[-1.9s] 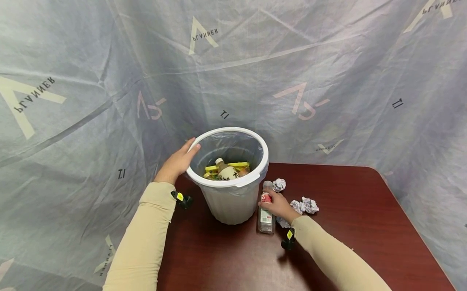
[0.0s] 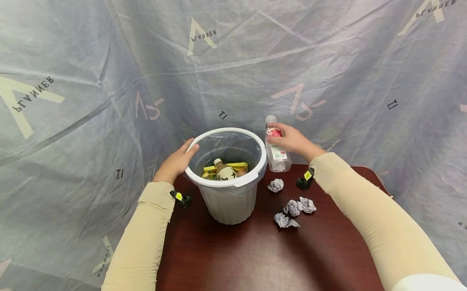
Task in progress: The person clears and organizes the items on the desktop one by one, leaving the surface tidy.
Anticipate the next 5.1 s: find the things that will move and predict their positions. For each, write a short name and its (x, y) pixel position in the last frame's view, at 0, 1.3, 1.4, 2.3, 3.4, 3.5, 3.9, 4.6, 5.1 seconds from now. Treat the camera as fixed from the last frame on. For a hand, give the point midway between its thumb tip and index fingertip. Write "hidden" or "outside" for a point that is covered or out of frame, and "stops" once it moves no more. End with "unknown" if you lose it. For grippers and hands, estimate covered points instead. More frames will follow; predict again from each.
clear plastic bottle with red and white label: (277, 145) (234, 162) stops
crumpled white paper ball: (276, 185) (276, 185) (276, 185) (276, 185) (276, 185) (276, 185) (275, 184) (278, 178) (282, 160)
right hand: (268, 132) (243, 108) (246, 108) (277, 123) (276, 169) (276, 172) (276, 181) (280, 177) (284, 158)

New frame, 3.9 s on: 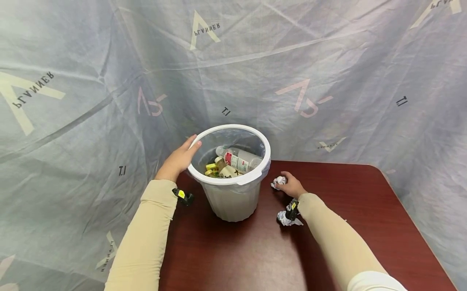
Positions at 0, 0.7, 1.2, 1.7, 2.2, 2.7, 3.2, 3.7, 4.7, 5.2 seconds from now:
crumpled white paper ball: (279, 183) (281, 177) (287, 158) (282, 136) (258, 126) (226, 143) hidden hidden hidden hidden
right hand: (280, 179) (284, 175) (289, 156) (284, 134) (259, 125) (227, 138) (226, 132) (257, 125) (314, 157) (316, 185)

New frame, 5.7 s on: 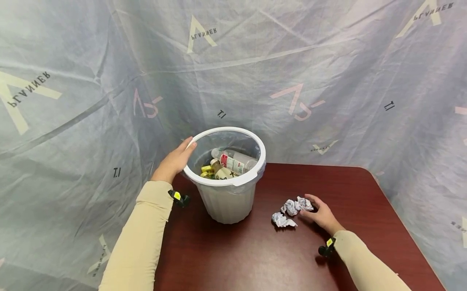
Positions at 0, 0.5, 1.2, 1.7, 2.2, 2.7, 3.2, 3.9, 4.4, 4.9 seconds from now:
crumpled white paper ball: (304, 205) (304, 205) (310, 185) (304, 166) (291, 141) (257, 132) (229, 140) hidden hidden hidden
right hand: (304, 204) (304, 206) (309, 186) (304, 167) (289, 143) (255, 135) (227, 140) (232, 137) (267, 133) (293, 155)

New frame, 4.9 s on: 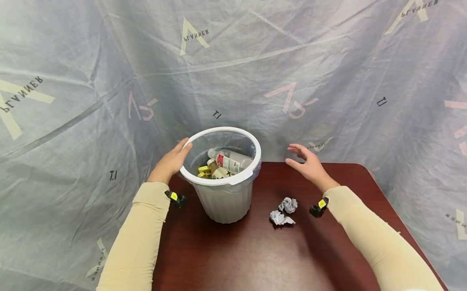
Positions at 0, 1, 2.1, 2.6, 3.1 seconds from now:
crumpled white paper ball: (288, 205) (288, 205) (291, 190) (292, 160) (272, 135)
right hand: (288, 153) (288, 197) (289, 189) (290, 158) (271, 133)

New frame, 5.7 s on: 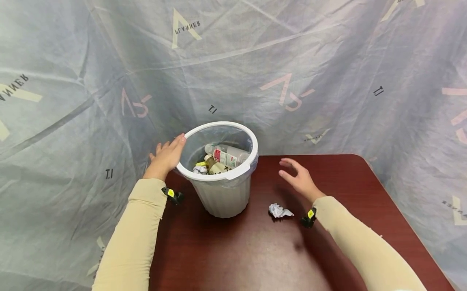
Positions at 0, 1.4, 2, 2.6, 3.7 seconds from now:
crumpled white paper ball: (279, 211) (277, 210) (281, 185) (271, 132) (208, 168)
right hand: (281, 166) (273, 210) (277, 184) (265, 133) (213, 122)

